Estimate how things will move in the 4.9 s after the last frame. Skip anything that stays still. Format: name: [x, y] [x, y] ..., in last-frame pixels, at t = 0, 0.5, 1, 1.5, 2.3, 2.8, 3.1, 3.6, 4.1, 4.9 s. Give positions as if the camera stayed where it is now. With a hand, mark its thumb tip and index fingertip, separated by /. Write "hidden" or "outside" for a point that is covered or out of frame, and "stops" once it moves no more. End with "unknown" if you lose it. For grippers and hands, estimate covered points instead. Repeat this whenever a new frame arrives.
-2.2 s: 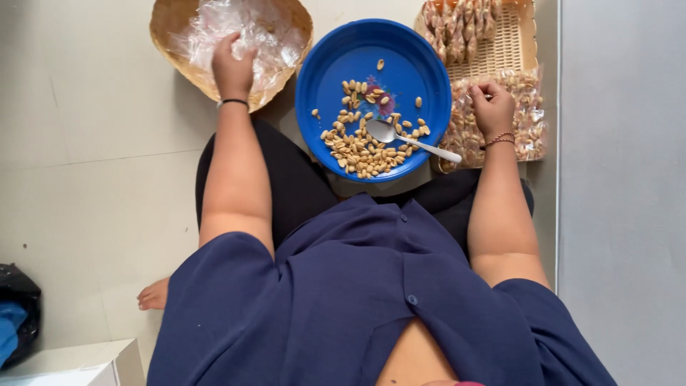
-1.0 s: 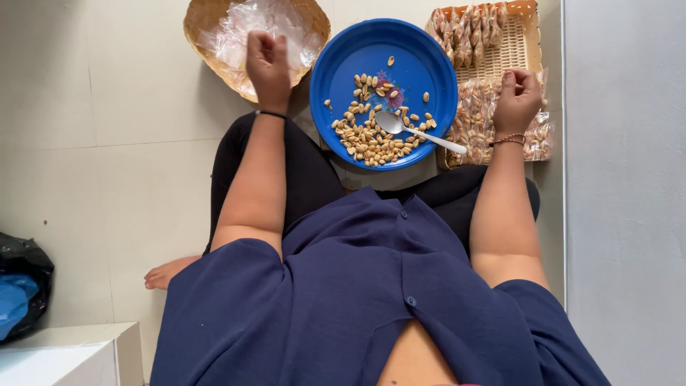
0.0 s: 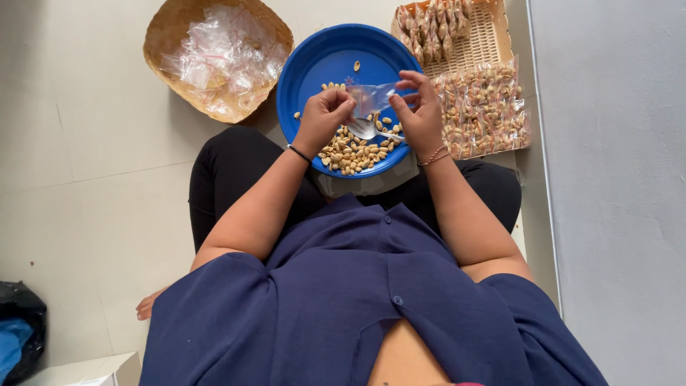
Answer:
metal spoon: [389, 135] [389, 135] [389, 135] [389, 135] [389, 135] [389, 135] [389, 135] [389, 135] [389, 135] [396, 114]
small clear plastic zip bag: [372, 99] [368, 120] [364, 117] [365, 111] [360, 104] [361, 125] [361, 131] [357, 121] [353, 120] [310, 92]
left hand: [351, 102]/[353, 103] [367, 115]/[368, 118] [364, 119]/[367, 121] [365, 119]/[364, 119] [369, 119]/[367, 122] [372, 140]/[370, 110] [365, 138]/[366, 128] [367, 124]/[363, 117] [366, 121]/[357, 114] [331, 86]/[315, 81]
right hand: [391, 95]/[402, 74] [370, 122]/[373, 120] [374, 122]/[364, 115] [374, 118]/[370, 116] [379, 115]/[370, 109] [371, 122]/[366, 134] [363, 126]/[363, 136] [371, 124]/[356, 121] [378, 124]/[360, 124] [427, 100]/[424, 102]

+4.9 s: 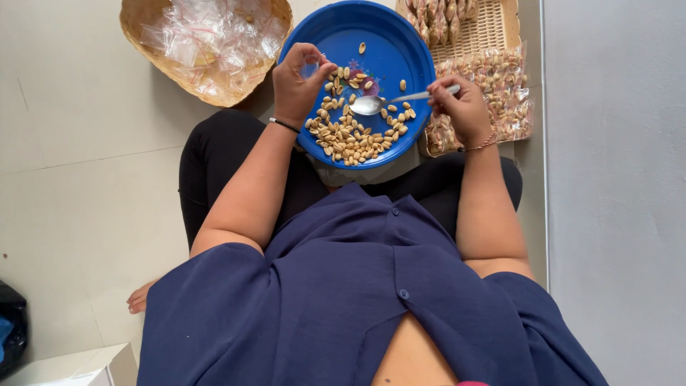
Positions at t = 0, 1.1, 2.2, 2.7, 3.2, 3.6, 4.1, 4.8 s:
metal spoon: [405, 99] [429, 105] [417, 85] [398, 85] [405, 85] [421, 86] [402, 92] [397, 104]
small clear plastic zip bag: [314, 71] [335, 85] [346, 85] [354, 90] [355, 91] [356, 91] [352, 93] [332, 85]
left hand: [337, 66]/[321, 59] [349, 80]/[341, 76] [349, 87]/[350, 78] [358, 96]/[358, 79] [365, 102]/[362, 82] [368, 98]/[360, 83] [369, 93]/[364, 83] [346, 76]/[335, 76]
right hand: [434, 87]/[431, 89] [459, 77]/[448, 84] [469, 73]/[454, 75] [424, 72]/[417, 76] [430, 75]/[426, 78] [458, 83]/[451, 84] [438, 90]/[425, 90] [431, 96]/[422, 97]

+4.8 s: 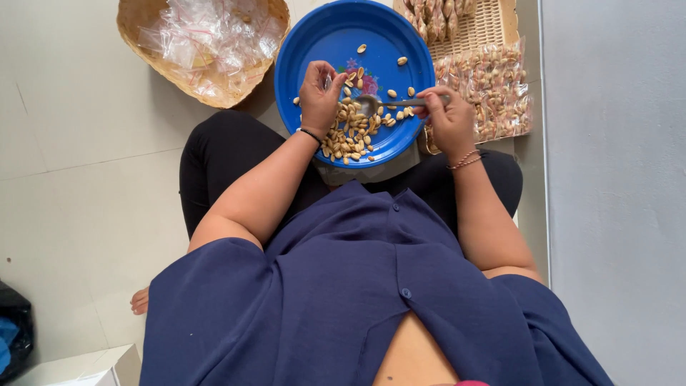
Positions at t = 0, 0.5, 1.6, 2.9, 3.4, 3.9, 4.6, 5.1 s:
metal spoon: [397, 103] [410, 105] [399, 91] [399, 96] [393, 100] [450, 93] [436, 90] [425, 104]
small clear plastic zip bag: [331, 84] [342, 86] [361, 90] [353, 94] [352, 92] [341, 85] [351, 90] [348, 90]
left hand: [345, 74]/[334, 75] [362, 83]/[347, 77] [369, 103]/[363, 81] [370, 97]/[358, 83] [369, 92]/[359, 84] [357, 80]/[348, 79] [364, 96]/[357, 74] [368, 101]/[356, 71]
right hand: [430, 94]/[421, 96] [450, 90]/[438, 92] [420, 81]/[416, 82] [426, 104]/[414, 101] [410, 107]/[405, 103] [485, 81]/[478, 83] [486, 79]/[473, 80] [472, 94]/[460, 93]

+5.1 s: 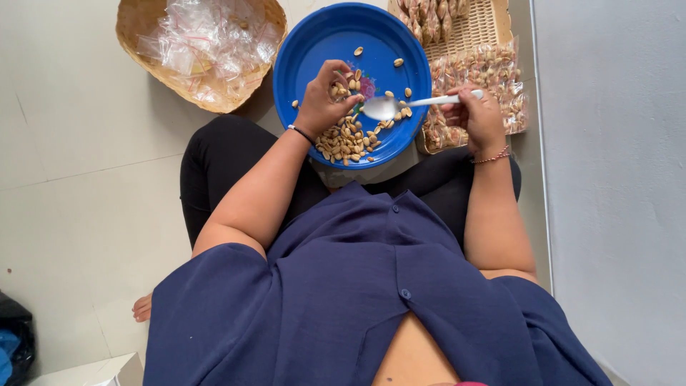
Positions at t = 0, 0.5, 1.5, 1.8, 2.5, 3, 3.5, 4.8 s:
metal spoon: [418, 103] [394, 124] stops
small clear plastic zip bag: [341, 91] [335, 100] [366, 94] [366, 95] [371, 95] [372, 95] [372, 96] [382, 90]
left hand: [361, 102]/[348, 73] [319, 92]/[355, 72] [374, 100]/[375, 85] [377, 100]/[374, 83] [378, 102]/[377, 86] [381, 111]/[376, 85] [376, 102]/[374, 85] [392, 108]/[389, 70]
right hand: [464, 92]/[452, 91] [436, 105]/[441, 96] [380, 97]/[373, 89] [379, 98]/[373, 96] [384, 92]/[382, 92] [386, 90]/[389, 90] [379, 96]/[381, 92] [383, 97]/[385, 84]

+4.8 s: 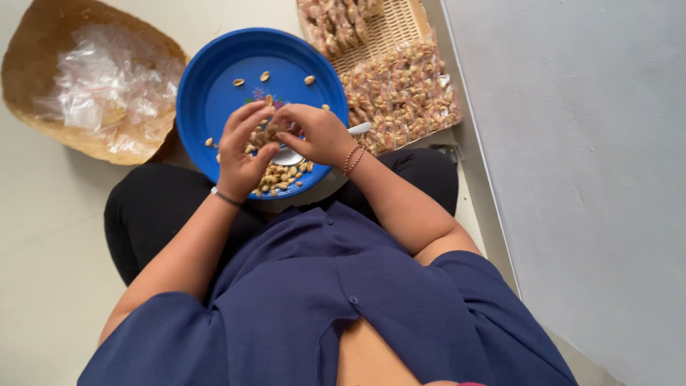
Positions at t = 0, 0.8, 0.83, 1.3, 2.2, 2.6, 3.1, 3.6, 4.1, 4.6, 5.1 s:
small clear plastic zip bag: [270, 129] outside outside [393, 7] [377, 19] [363, 37] [318, 45] stops
small clear plastic zip bag: hidden hidden hidden hidden hidden hidden hidden [133, 78] [109, 70] [224, 110] [237, 120]
left hand: [282, 146]/[272, 109] [194, 209]/[181, 183] [194, 209]/[181, 183] [195, 208]/[182, 184] [199, 223]/[180, 200] [185, 201]/[163, 178] [133, 89]/[112, 69] [134, 82]/[141, 86] [105, 83]/[108, 84] [224, 129]/[220, 138] [244, 141]/[238, 136]
right hand: [277, 133]/[275, 121] [421, 14]/[425, 9] [420, 16]/[424, 12] [412, 29]/[415, 27] [404, 21]/[410, 3] [398, 33]/[396, 28] [388, 78]/[383, 74] [386, 88]/[384, 84] [375, 75]/[369, 72] [240, 127]/[236, 126] [252, 134]/[247, 135]

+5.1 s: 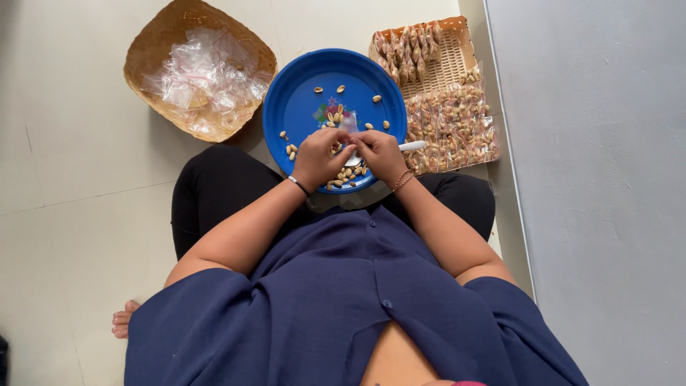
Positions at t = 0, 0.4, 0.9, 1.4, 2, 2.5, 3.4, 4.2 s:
metal spoon: [384, 151] [384, 151] [384, 151] [384, 151] [384, 151] [384, 151] [376, 153] [368, 149]
small clear plastic zip bag: [348, 127] [355, 137] [351, 142] [347, 142] [350, 152] [349, 151] [299, 121] [325, 136]
left hand: [352, 145]/[349, 140] [350, 147]/[348, 145] [346, 143]/[350, 145] [344, 147]/[342, 153] [351, 162]/[362, 128] [350, 153]/[349, 143] [316, 115]/[301, 119] [339, 133]/[329, 137]
right hand: [355, 141]/[350, 141] [352, 146]/[355, 152] [352, 145]/[353, 153] [355, 146]/[348, 147] [354, 150]/[349, 151] [348, 159]/[349, 158] [407, 144]/[412, 137] [388, 130]/[378, 127]

